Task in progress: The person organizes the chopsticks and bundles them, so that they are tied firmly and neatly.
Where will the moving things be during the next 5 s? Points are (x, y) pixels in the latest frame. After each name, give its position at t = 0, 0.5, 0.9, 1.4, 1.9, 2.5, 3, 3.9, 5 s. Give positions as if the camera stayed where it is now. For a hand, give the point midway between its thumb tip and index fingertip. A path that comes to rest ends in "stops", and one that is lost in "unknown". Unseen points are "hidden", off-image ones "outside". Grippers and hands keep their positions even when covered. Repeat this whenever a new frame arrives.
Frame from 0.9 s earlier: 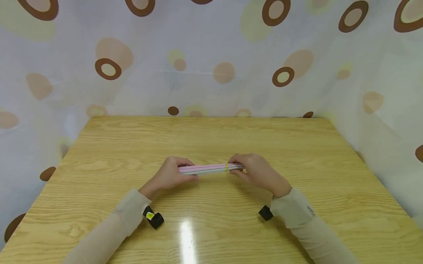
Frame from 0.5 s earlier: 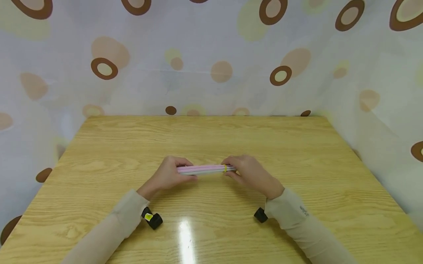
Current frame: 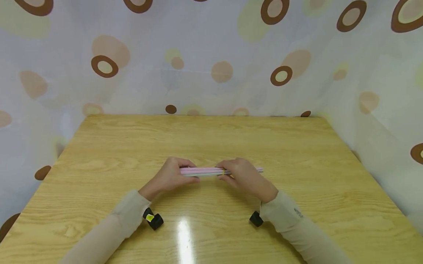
yellow rubber band: (223, 171) (220, 169) (220, 171) (221, 175) (215, 169) (217, 171) (214, 170) (210, 169) (203, 172)
left hand: (205, 174) (202, 173) (202, 174) (205, 177) (201, 173) (204, 174) (208, 179) (196, 172) (189, 172)
right hand: (221, 172) (227, 169) (225, 170) (218, 175) (224, 169) (221, 170) (211, 176) (235, 173) (233, 173)

